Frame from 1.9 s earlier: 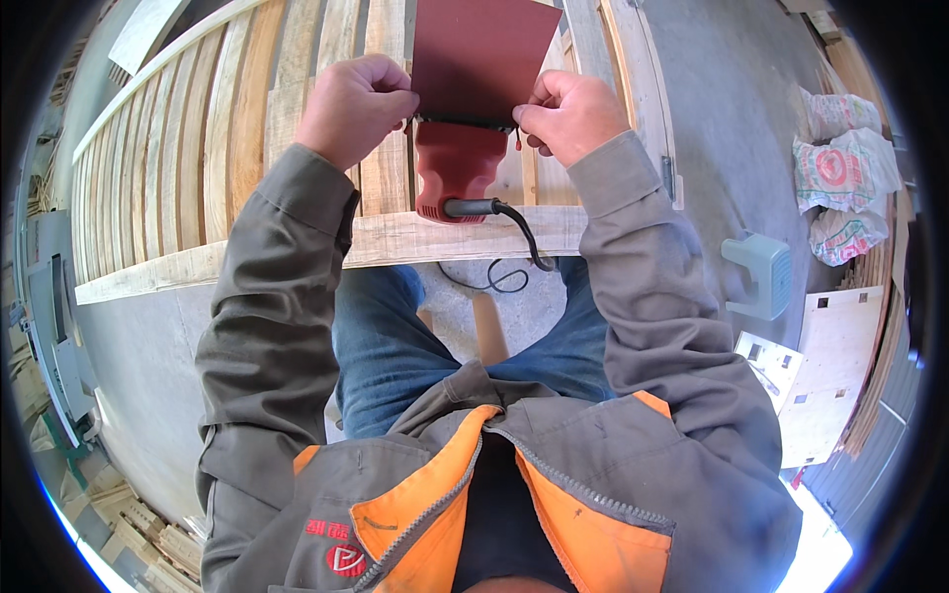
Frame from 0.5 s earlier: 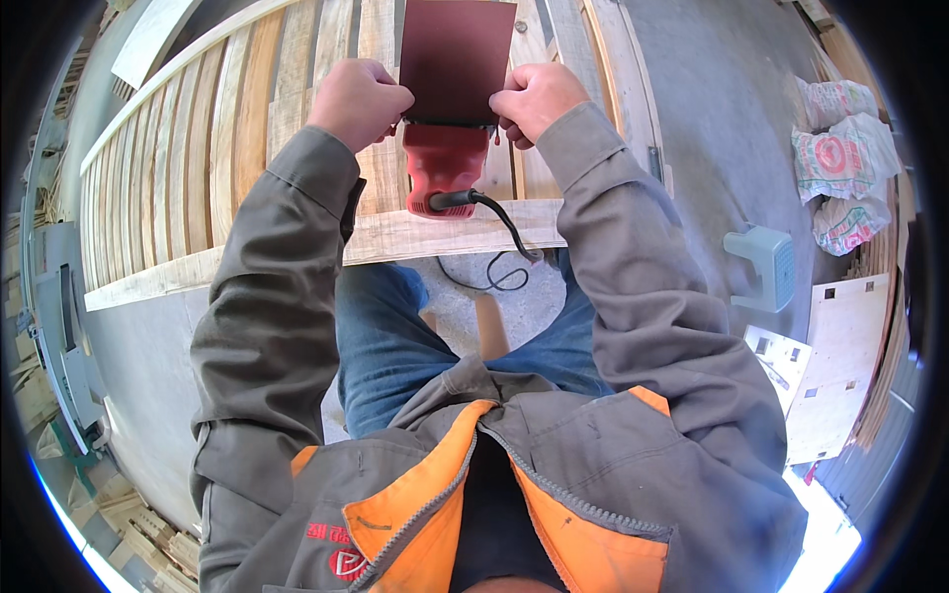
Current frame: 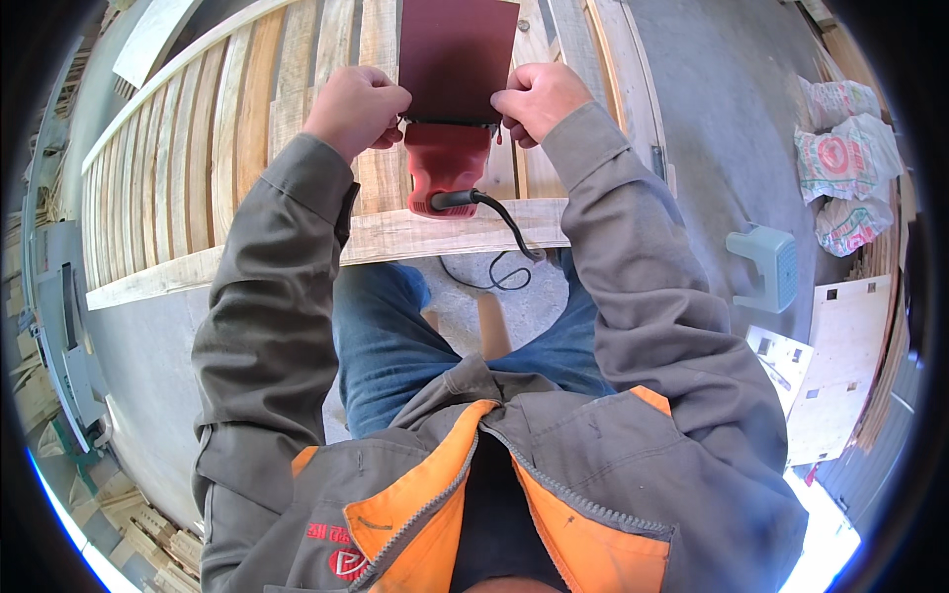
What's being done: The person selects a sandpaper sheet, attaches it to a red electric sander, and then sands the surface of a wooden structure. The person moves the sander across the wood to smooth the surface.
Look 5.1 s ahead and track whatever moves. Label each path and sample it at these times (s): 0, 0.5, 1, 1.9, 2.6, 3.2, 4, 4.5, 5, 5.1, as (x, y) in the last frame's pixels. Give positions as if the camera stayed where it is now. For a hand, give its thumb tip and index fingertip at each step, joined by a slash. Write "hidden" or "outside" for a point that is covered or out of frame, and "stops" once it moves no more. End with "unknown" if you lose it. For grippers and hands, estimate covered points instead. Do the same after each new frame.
left hand: (401, 97)/(400, 106) (399, 98)/(394, 107) (400, 101)/(395, 99) (403, 105)/(412, 93) (405, 127)/(413, 85) (408, 124)/(411, 91) (405, 123)/(411, 90) (392, 84)/(395, 76) (436, 93)/(440, 84) (437, 94)/(441, 85)

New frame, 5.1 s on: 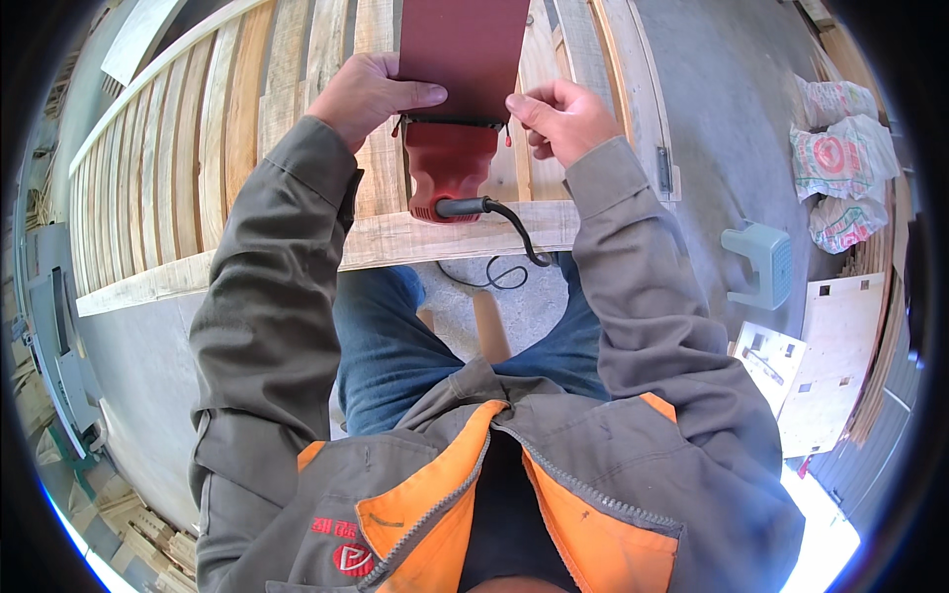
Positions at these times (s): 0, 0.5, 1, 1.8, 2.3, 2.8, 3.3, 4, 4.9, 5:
right hand: (507, 100)/(519, 115) (495, 130)/(500, 149) (493, 138)/(494, 144) (492, 141)/(509, 132) (492, 144)/(503, 111) (487, 142)/(501, 110) (489, 143)/(500, 113) (487, 143)/(499, 112) (485, 151)/(496, 112) (490, 160)/(497, 120)

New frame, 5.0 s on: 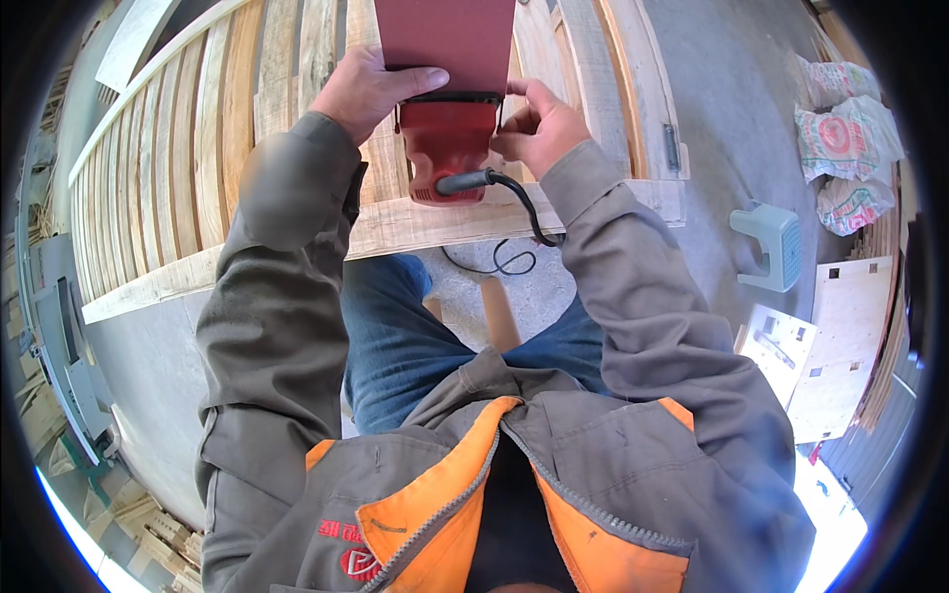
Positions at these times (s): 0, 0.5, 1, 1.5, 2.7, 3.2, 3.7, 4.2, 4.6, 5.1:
maroon sandpaper sheet: (446, 42) (447, 44) (442, 45) (441, 46) (438, 33) (436, 34) (444, 35) (458, 33) (463, 31) (449, 33)
left hand: (440, 74)/(444, 61) (441, 77)/(444, 64) (437, 73)/(445, 60) (436, 74)/(444, 60) (434, 77)/(440, 65) (417, 76)/(429, 66) (392, 127)/(401, 96) (404, 116)/(415, 94) (407, 119)/(415, 92) (411, 111)/(414, 80)
right hand: (493, 140)/(498, 99) (507, 126)/(515, 91) (502, 130)/(496, 89) (501, 123)/(492, 93) (501, 114)/(501, 94) (499, 113)/(501, 98) (500, 117)/(496, 94) (512, 116)/(501, 96) (521, 113)/(511, 89) (495, 22)/(503, 11)

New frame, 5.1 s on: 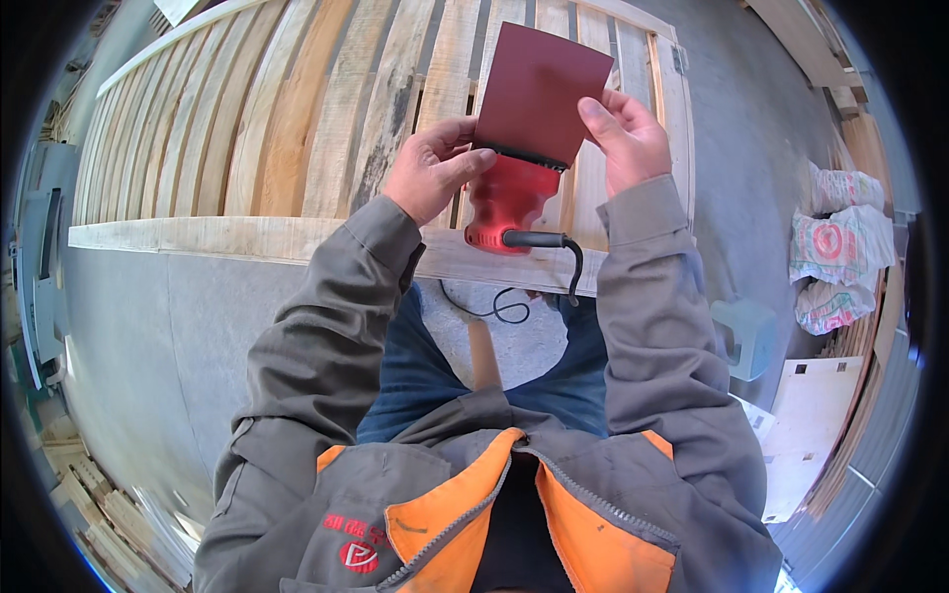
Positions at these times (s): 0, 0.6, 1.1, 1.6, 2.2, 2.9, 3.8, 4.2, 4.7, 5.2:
red electric sander: (510, 200) (509, 201) (507, 200) (506, 199) (504, 199) (505, 201) (509, 199) (507, 200) (505, 200) (509, 243)
maroon sandpaper sheet: (540, 95) (542, 96) (539, 96) (535, 93) (532, 95) (535, 96) (541, 96) (537, 95) (536, 95) (563, 144)
left hand: (485, 154)/(491, 125) (492, 146)/(492, 135) (490, 146)/(490, 136) (470, 143)/(482, 129) (451, 140)/(459, 127) (464, 155)/(473, 127) (480, 168)/(477, 127) (479, 164)/(471, 121) (494, 159)/(484, 150) (503, 195)/(477, 156)
right hand: (585, 101)/(587, 90) (570, 90)/(571, 81) (564, 96)/(564, 86) (560, 106)/(553, 106) (577, 130)/(570, 137) (561, 143)/(559, 146) (564, 146)/(561, 150) (568, 139)/(563, 141) (550, 144)/(547, 161) (551, 195)/(557, 183)

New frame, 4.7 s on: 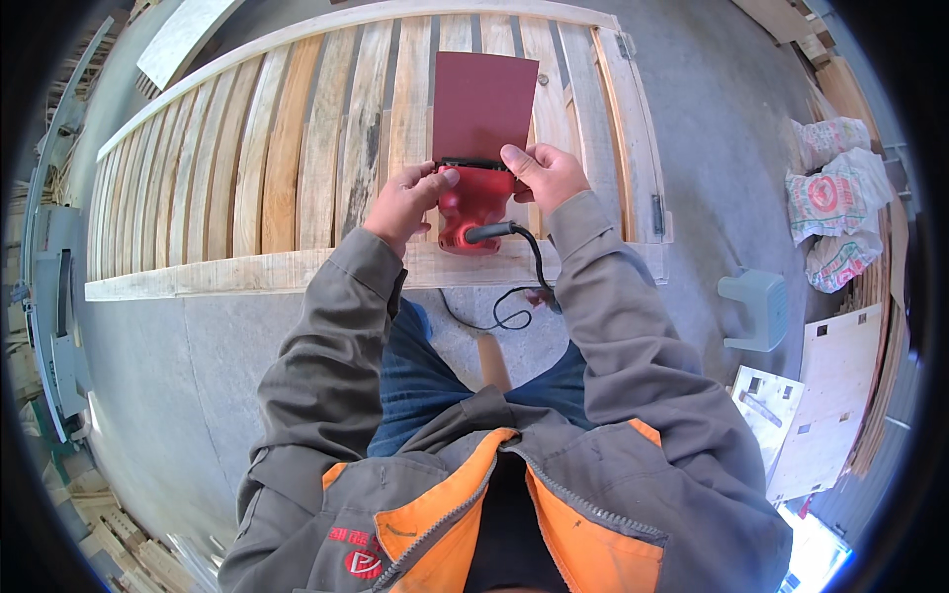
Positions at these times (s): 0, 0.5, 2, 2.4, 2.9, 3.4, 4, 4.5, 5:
red electric sander: (473, 208) (479, 245) (466, 299) (465, 304) (462, 303) (458, 305) (462, 307) stops
maroon sandpaper sheet: (483, 108) (511, 146) (507, 201) (499, 220) (472, 235) (468, 239) (461, 244) (458, 236) (479, 248)
left hand: (453, 172)/(449, 167) (461, 200)/(441, 173) (468, 262)/(442, 201) (455, 281)/(441, 205) (470, 291)/(449, 206) (451, 297)/(426, 199) (448, 302)/(423, 209) (458, 298)/(413, 211) (454, 281)/(429, 207)
right hand: (503, 149)/(507, 166) (508, 194)/(516, 183) (485, 267)/(509, 209) (479, 283)/(513, 216) (461, 293)/(505, 225) (464, 302)/(510, 215) (471, 294)/(518, 205) (461, 285)/(510, 202) (476, 284)/(532, 214)

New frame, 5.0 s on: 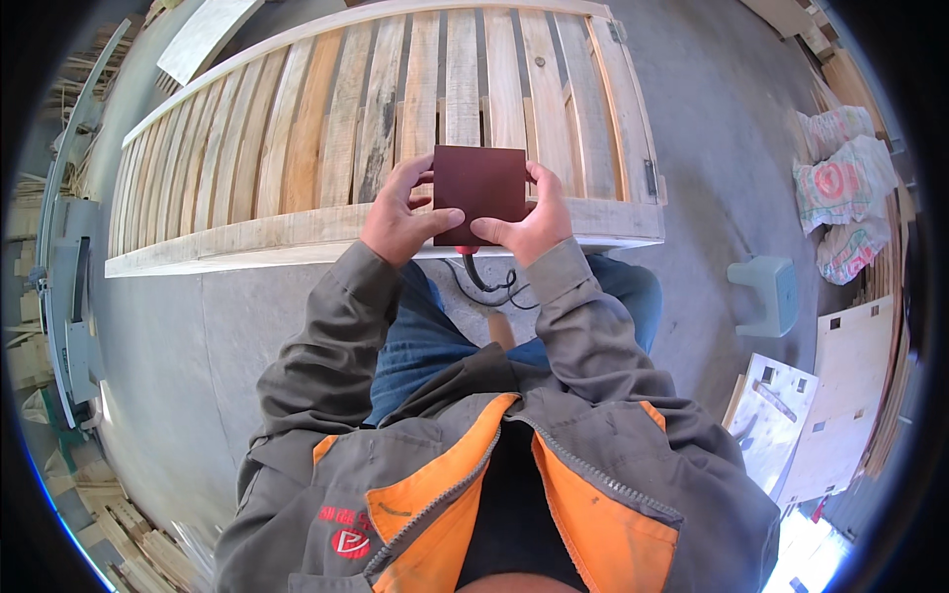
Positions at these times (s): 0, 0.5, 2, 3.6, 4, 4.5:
red electric sander: (467, 249) (466, 253) (838, 208) (558, 202) stops
maroon sandpaper sheet: (479, 193) (471, 198) (813, 264) (544, 244) stops
left hand: (456, 220)/(436, 160) (453, 218)/(437, 171) (781, 262)/(781, 202) (520, 242)/(515, 226) (526, 238)/(515, 226) (527, 237)/(514, 226)
right hand: (476, 225)/(527, 165) (469, 232)/(518, 167) (797, 271)/(863, 278) (557, 255)/(578, 249) (552, 254)/(579, 249) (559, 248)/(579, 249)

